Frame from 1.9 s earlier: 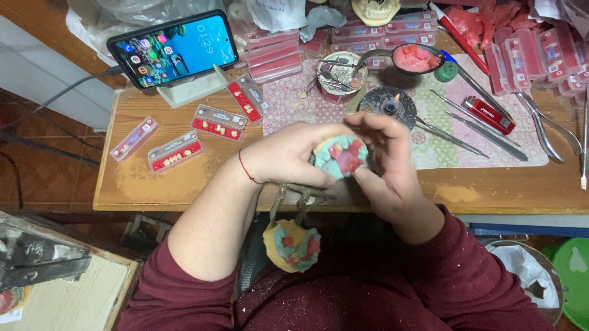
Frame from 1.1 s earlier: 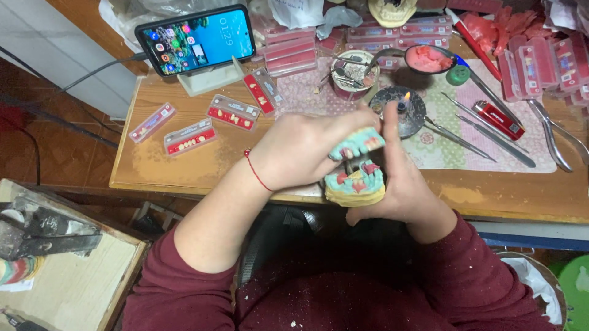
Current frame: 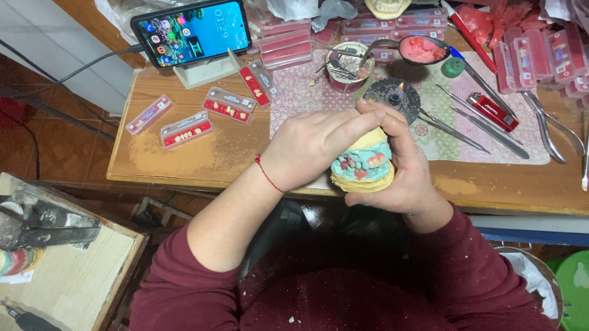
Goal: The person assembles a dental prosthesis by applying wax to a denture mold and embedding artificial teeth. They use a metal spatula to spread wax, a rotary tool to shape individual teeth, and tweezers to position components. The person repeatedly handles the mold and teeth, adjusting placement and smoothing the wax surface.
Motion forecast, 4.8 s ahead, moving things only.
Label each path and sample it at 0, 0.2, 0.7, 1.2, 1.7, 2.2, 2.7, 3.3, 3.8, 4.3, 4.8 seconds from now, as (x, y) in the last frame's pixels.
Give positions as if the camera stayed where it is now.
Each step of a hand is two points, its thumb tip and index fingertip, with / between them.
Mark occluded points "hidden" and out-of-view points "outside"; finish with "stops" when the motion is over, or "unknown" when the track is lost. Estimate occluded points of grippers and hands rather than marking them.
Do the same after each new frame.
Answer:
dental casts on brass articulator: (362, 163) (357, 163) (348, 162) (343, 161) (346, 172) (348, 164) (349, 160) (348, 159) (349, 158) (347, 158) (348, 151)
left hand: (356, 142)/(380, 113) (350, 142)/(366, 113) (333, 141)/(344, 122) (330, 139)/(338, 115) (335, 153)/(345, 134) (328, 179)/(319, 175) (328, 172)/(324, 172) (329, 168)/(322, 168) (327, 168)/(320, 166) (323, 170)/(317, 166) (319, 154)/(302, 120)
right hand: (349, 205)/(369, 113) (342, 203)/(364, 115) (342, 202)/(363, 103) (336, 214)/(378, 103) (346, 168)/(346, 133) (339, 167)/(341, 136) (341, 160)/(343, 131) (338, 152)/(341, 127) (337, 153)/(339, 125) (340, 154)/(341, 126) (343, 141)/(348, 108)

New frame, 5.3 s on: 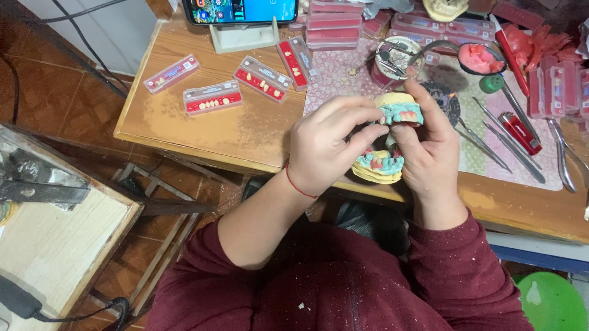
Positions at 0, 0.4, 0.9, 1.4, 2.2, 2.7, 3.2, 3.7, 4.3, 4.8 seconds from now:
dental casts on brass articulator: (390, 134) (389, 135) (387, 135) (381, 127) (381, 127) (381, 127) hidden hidden hidden hidden
small artificial tooth: (382, 120) (383, 120) (377, 117) (344, 137) (211, 272) hidden hidden hidden hidden hidden
rotary handpiece with pink bit: (16, 297) (16, 297) (16, 297) (16, 297) (16, 297) (16, 297) (2, 284) outside (128, 252) (128, 278)
left hand: (383, 130)/(378, 114) (384, 127)/(379, 115) (375, 125)/(374, 110) (341, 149)/(345, 135) (216, 299)/(200, 294) outside (54, 272)/(67, 271) outside/(50, 324) (42, 291)/(54, 282) (27, 291)/(34, 280)
right hand: (393, 123)/(408, 85) (395, 121)/(411, 82) (402, 122)/(427, 75) (447, 160)/(445, 149) (221, 262)/(221, 266) (226, 276)/(231, 280) unknown

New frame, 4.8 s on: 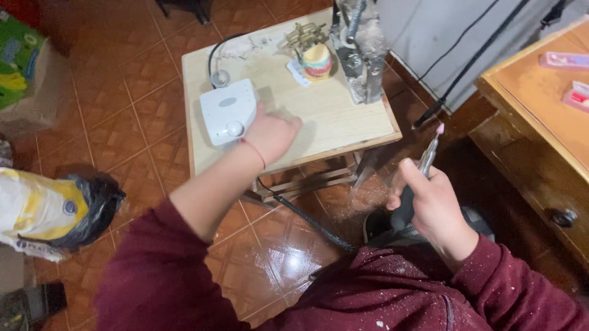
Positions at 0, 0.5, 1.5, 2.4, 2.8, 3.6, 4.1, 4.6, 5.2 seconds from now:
small artificial tooth: hidden (383, 192) (400, 196) (412, 192) (404, 189) (407, 204) (404, 206) (414, 214) (414, 213)
rotary handpiece with pink bit: (419, 179) (422, 200) (438, 200) (433, 217) (435, 217) (442, 215) (439, 211) (438, 222) (436, 221)
left hand: (291, 132)/(294, 129) (381, 196)/(383, 188) (400, 204)/(399, 194) (410, 197)/(411, 188) (406, 189)/(405, 184) (409, 212)/(416, 198) (408, 213)/(407, 199) (415, 220)/(417, 207) (412, 217)/(414, 209)
right hand: (401, 164)/(399, 183) (391, 192)/(381, 194) (405, 201)/(400, 202) (422, 191)/(405, 183) (424, 195)/(403, 182) (408, 206)/(404, 208) (418, 212)/(415, 200) (399, 231)/(428, 224) (399, 227)/(423, 223)

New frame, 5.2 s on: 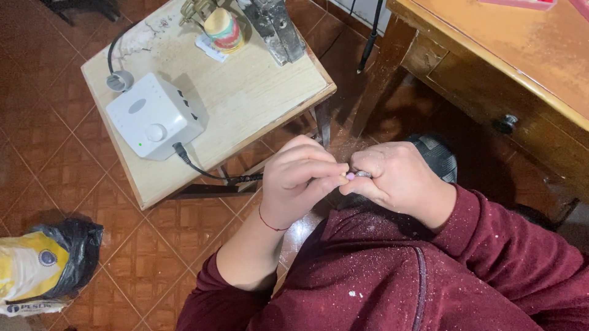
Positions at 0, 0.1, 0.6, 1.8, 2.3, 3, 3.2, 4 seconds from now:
rotary handpiece with pink bit: (370, 175) (370, 175) (367, 173) (381, 159) (376, 162) (396, 121) (397, 122) (208, 102)
left hand: (344, 178)/(343, 170) (343, 178)/(341, 170) (341, 176)/(340, 169) (340, 171)/(338, 159) (344, 173)/(345, 163) (205, 130)/(207, 130) (205, 130)/(210, 131) (236, 118)/(234, 118)
right hand: (340, 191)/(365, 179) (340, 191)/(365, 178) (339, 190)/(368, 175) (348, 170)/(345, 169) (351, 171)/(351, 170) (370, 131)/(384, 131) (368, 130)/(372, 130) (370, 131)/(350, 104)

